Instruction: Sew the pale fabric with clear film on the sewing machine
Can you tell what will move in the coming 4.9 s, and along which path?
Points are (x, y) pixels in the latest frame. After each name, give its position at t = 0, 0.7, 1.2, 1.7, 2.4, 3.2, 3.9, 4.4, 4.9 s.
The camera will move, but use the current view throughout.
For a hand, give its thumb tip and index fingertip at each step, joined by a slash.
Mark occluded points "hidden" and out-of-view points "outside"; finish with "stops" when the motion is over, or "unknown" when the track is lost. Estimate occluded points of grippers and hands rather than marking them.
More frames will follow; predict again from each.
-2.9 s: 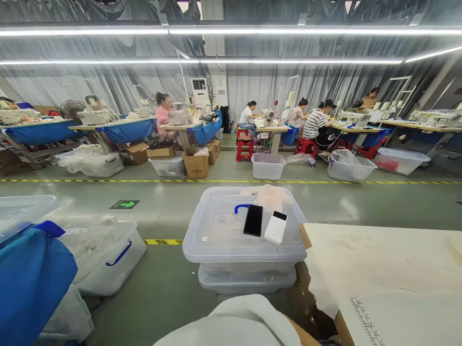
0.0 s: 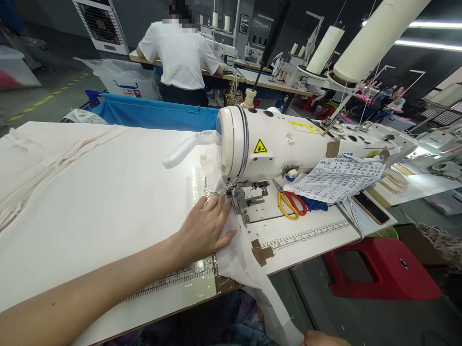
pale sheer fabric piece: (238, 258) (240, 254) (238, 242) (243, 239) (241, 234) (238, 244) (235, 246) (234, 237) (221, 239)
wooden-handled awl: hidden hidden hidden hidden (265, 264) (257, 274) (253, 275) (252, 289) (246, 254)
left hand: (235, 229)/(230, 202) (233, 226)/(232, 210) (238, 234)/(232, 212) (234, 226)/(232, 210) (223, 218)/(230, 208) (224, 212)/(228, 200) (225, 225)/(233, 211) (226, 219)/(231, 205) (223, 199)/(226, 202)

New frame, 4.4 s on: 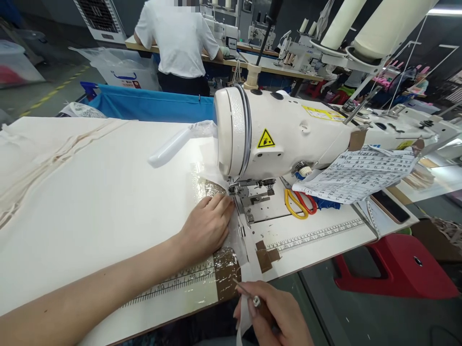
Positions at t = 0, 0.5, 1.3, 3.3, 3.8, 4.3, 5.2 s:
pale sheer fabric piece: (237, 240) (223, 240) (234, 232) (252, 285) (253, 281) (243, 280) (240, 273)
wooden-handled awl: (256, 301) (250, 260) (243, 218) hidden hidden (261, 293) (258, 252)
left hand: (227, 219)/(233, 204) (225, 198)/(228, 200) (230, 199)/(230, 202) (223, 218)/(234, 207) (221, 216)/(233, 205) (221, 215)/(233, 203) (222, 209)/(235, 207)

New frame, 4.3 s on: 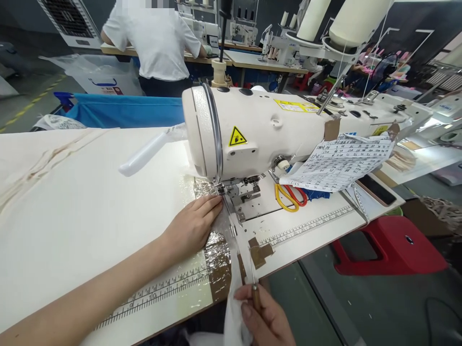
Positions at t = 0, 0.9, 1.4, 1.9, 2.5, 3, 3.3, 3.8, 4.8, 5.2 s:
pale sheer fabric piece: (237, 279) (232, 272) (228, 262) (225, 253) (210, 241) (216, 230) stops
wooden-handled awl: (256, 289) (250, 250) (244, 235) (241, 228) (201, 269) (235, 217) stops
left hand: (211, 216)/(224, 203) (211, 210)/(225, 207) (211, 212)/(224, 205) (214, 211)/(222, 203) (217, 198)/(216, 204) stops
right hand: (248, 296)/(237, 298) (247, 256)/(237, 252) (242, 241)/(232, 238) (239, 233)/(230, 230) (210, 270)/(194, 254) (239, 228)/(233, 214) (238, 226)/(231, 215) stops

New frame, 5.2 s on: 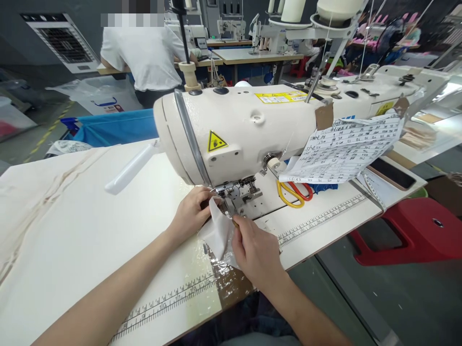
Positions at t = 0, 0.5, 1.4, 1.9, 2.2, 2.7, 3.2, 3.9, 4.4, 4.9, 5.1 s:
pale sheer fabric piece: (219, 232) (221, 232) (221, 235) (236, 269) (237, 269) (239, 266) (239, 263) (230, 248) (221, 245) (228, 233) (223, 222)
wooden-handled awl: (234, 219) (234, 216) (250, 250) (262, 274) (257, 270) (253, 260) (246, 255) (235, 240) (238, 244) (269, 242) (269, 242)
left hand: (218, 200)/(220, 203) (215, 201)/(216, 201) (215, 204)/(222, 206) (221, 219)/(226, 210) (221, 225)/(227, 209) (224, 226)/(227, 205) (227, 238)/(232, 215) (220, 228)/(226, 208) (212, 219)/(221, 205) (228, 232)/(229, 214) (225, 235)/(231, 215)
right hand: (239, 228)/(231, 220) (237, 227)/(232, 217) (237, 226)/(233, 214) (268, 283)/(253, 271) (268, 278)/(252, 264) (263, 267)/(248, 256) (257, 260)/(242, 251) (246, 247)/(233, 240) (241, 251)/(231, 250) (264, 246)/(255, 244) (263, 245)/(257, 243)

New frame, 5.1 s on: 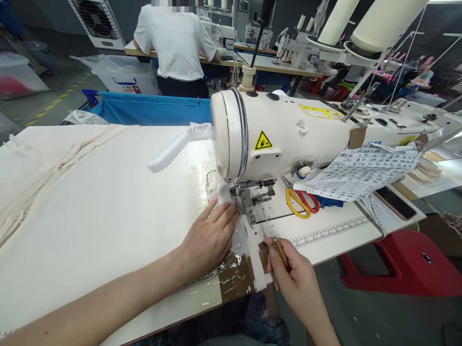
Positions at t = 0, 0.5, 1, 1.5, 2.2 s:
pale sheer fabric piece: (232, 219) (222, 198) (219, 192) (218, 184) (217, 180)
wooden-handled awl: (276, 245) (276, 246) (277, 246) (259, 239) (243, 224)
left hand: (233, 231)/(240, 214) (236, 231)/(240, 214) (236, 234)/(240, 216) (234, 222)/(237, 206) (227, 215)/(234, 204)
right hand: (271, 247)/(263, 245) (271, 248)/(263, 244) (271, 248)/(263, 242) (259, 252)/(248, 240) (238, 237)/(231, 230)

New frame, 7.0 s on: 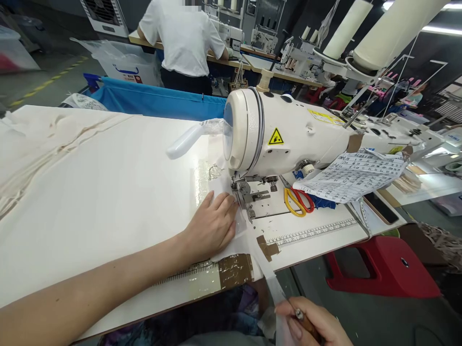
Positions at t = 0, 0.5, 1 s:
wooden-handled awl: hidden (285, 288) (268, 263)

